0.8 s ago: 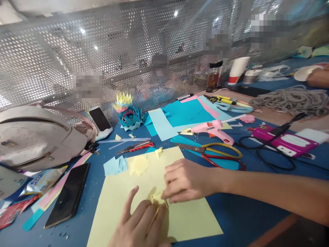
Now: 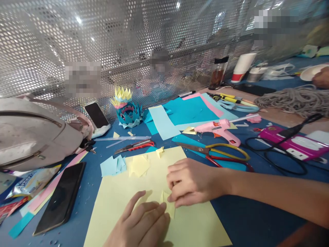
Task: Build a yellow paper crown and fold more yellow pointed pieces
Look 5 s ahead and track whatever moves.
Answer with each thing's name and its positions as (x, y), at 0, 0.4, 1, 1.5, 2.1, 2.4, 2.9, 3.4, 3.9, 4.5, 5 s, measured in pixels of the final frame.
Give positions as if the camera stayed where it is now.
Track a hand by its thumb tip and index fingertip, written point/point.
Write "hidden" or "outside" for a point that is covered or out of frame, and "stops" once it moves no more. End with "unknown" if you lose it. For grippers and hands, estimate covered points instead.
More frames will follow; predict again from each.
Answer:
left hand: (170, 242)/(167, 217) (166, 235)/(167, 216) (166, 232)/(168, 217) (173, 244)/(168, 210) outside/(168, 207) (170, 242)/(167, 204) outside/(167, 204) outside/(168, 206) outside/(168, 206) outside/(168, 206) (166, 243)/(166, 218)
right hand: (173, 208)/(173, 202) (168, 202)/(167, 191) (168, 200)/(169, 190) (174, 190)/(174, 189) (171, 193)/(170, 194) (170, 188)/(173, 194) (171, 193)/(177, 194) (170, 194)/(178, 192) (170, 192)/(173, 194) (178, 202)/(190, 198) (172, 200)/(174, 198)

